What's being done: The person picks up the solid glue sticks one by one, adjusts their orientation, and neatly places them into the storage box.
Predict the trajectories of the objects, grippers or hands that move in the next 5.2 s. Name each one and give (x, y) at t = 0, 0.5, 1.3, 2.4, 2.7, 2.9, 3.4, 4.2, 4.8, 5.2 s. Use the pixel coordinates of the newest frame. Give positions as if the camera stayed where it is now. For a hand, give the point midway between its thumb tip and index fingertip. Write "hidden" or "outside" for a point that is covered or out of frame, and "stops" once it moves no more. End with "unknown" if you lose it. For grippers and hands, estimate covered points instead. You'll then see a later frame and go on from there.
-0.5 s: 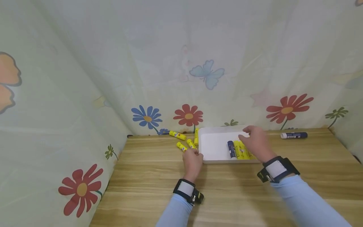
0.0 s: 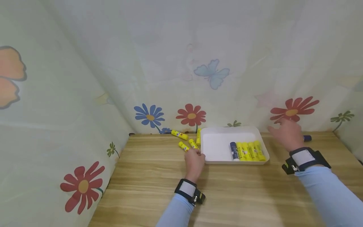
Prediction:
dark blue glue stick: (300, 138) (300, 138) (300, 137) (297, 146) (297, 149) (294, 148) (266, 130) (238, 142) (229, 146) (228, 146)
right hand: (272, 125) (285, 127) (289, 137) (297, 147) (296, 150) (293, 149) (265, 131) (238, 141) (231, 146) (230, 148)

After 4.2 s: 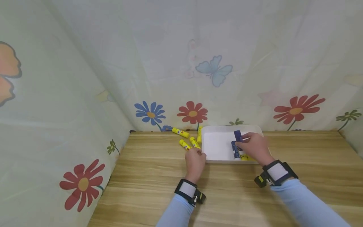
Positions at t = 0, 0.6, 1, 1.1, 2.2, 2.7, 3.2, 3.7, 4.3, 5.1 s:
dark blue glue stick: (240, 142) (231, 145) (230, 145) (229, 146) (228, 148) (228, 149) (217, 151) (217, 151) (217, 151) (219, 147)
left hand: (205, 151) (205, 151) (205, 152) (206, 152) (205, 151) (205, 151) (206, 151) (206, 151) (206, 150) (219, 151)
right hand: (240, 140) (233, 144) (232, 147) (232, 147) (232, 148) (234, 147) (249, 140) (265, 139) (267, 148) (267, 149)

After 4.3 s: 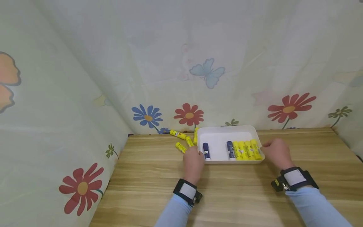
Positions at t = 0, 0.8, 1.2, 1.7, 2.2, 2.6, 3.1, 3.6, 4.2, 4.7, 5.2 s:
dark blue glue stick: (206, 151) (213, 147) (219, 148) (224, 150) (223, 150) (223, 150) (219, 150) (216, 151) stops
yellow glue stick: (182, 148) (182, 148) (182, 148) (182, 148) (182, 148) (182, 148) (182, 148) (182, 148) (184, 150) (182, 152) (179, 155)
left hand: (203, 150) (216, 151) (224, 153) (229, 156) (228, 155) (228, 155) (219, 143) (184, 142) (185, 147) (188, 154) (182, 154)

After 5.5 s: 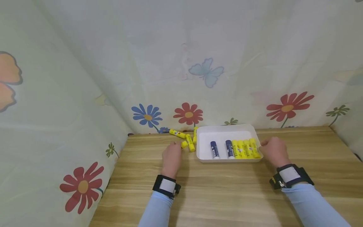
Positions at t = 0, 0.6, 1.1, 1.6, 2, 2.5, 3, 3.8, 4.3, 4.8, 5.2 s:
dark blue glue stick: (215, 150) (215, 150) (215, 150) (215, 150) (217, 149) (224, 148) (214, 149) stops
yellow glue stick: (181, 146) (194, 132) (206, 140) (209, 145) (212, 148) (218, 149) (218, 150) (217, 150) (209, 151) stops
left hand: (184, 146) (199, 131) (210, 137) (213, 145) (216, 147) (220, 148) (220, 149) (220, 148) (198, 132) (182, 132) (193, 136)

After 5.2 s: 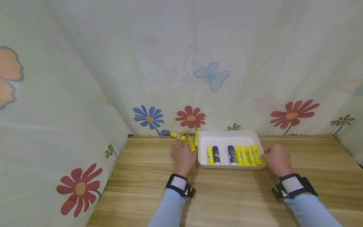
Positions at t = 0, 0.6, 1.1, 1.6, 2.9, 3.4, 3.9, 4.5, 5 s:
yellow glue stick: (192, 146) (189, 146) (185, 150) (182, 153) (205, 139) (204, 143) (201, 143) (205, 146) (207, 151)
left hand: (195, 140) (195, 146) (189, 155) (183, 153) (209, 139) (207, 141) (205, 141) (206, 138) (209, 145)

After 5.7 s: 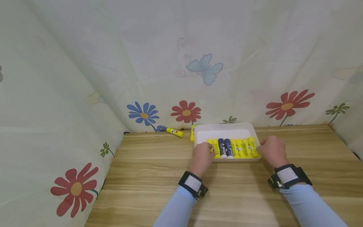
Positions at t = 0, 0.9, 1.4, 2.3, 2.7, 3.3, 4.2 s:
left hand: (216, 149) (216, 149) (206, 137) (186, 133) (187, 136) (184, 136) (179, 138)

